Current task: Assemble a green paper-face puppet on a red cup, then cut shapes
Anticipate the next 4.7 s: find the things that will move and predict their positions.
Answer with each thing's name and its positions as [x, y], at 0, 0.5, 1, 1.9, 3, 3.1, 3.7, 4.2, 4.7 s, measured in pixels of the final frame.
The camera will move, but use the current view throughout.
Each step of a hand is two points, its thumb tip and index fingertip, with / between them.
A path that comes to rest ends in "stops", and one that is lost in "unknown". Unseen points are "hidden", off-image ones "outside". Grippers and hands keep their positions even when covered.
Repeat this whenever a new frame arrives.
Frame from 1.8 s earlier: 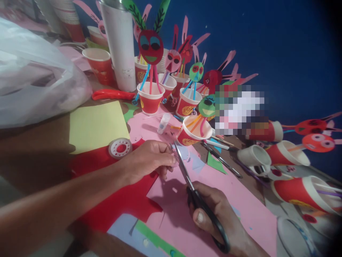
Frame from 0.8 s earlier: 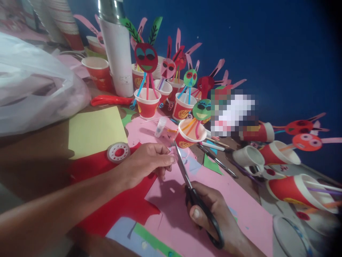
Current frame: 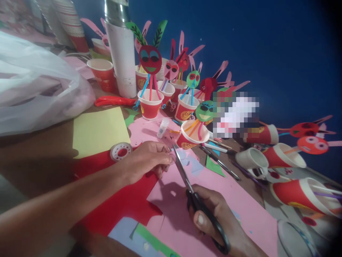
small pink paper cutout: [173, 156] [174, 160] [174, 162] stops
left hand: [173, 161]/[168, 164] [175, 165]/[170, 168] [177, 168]/[172, 170] [175, 170]/[171, 173] [176, 170]/[171, 172] [176, 170]/[173, 171] [181, 168]/[174, 173] [177, 168]/[174, 172] [178, 168]/[174, 171]

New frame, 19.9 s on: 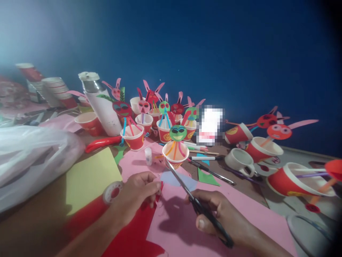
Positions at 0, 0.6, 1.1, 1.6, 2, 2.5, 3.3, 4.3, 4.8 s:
black-handled scissors: [194, 201] [180, 208] [153, 214] [149, 211] [160, 205] [191, 198] [223, 202] [221, 187] [223, 195]
small pink paper cutout: [161, 185] [160, 186] [161, 188] [161, 188] [159, 181] [148, 167] hidden hidden hidden
curled pink paper scrap: [159, 199] [159, 199] [159, 199] [159, 199] [159, 199] [159, 199] [159, 199] [162, 191] hidden
left hand: [162, 182]/[157, 191] [164, 187]/[161, 189] [164, 190]/[162, 195] [165, 190]/[163, 192] [154, 176]/[162, 179] [150, 169]/[151, 174] [147, 185]/[145, 192] [163, 199]/[165, 206] unknown
right hand: [194, 230]/[189, 214] [187, 237]/[184, 222] [186, 254]/[184, 231] [186, 232]/[184, 222] [193, 219]/[190, 209] [211, 216]/[199, 195] [237, 216]/[219, 196] [226, 207]/[223, 203] [214, 192]/[211, 191]

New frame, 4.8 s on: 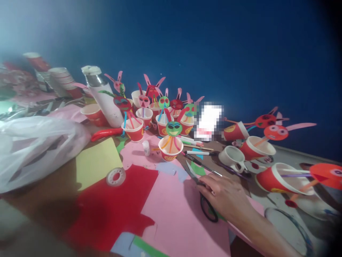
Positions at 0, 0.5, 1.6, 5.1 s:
right hand: [200, 183]/[198, 182] [194, 186]/[193, 179] [181, 199]/[180, 196] [179, 211]/[174, 218]

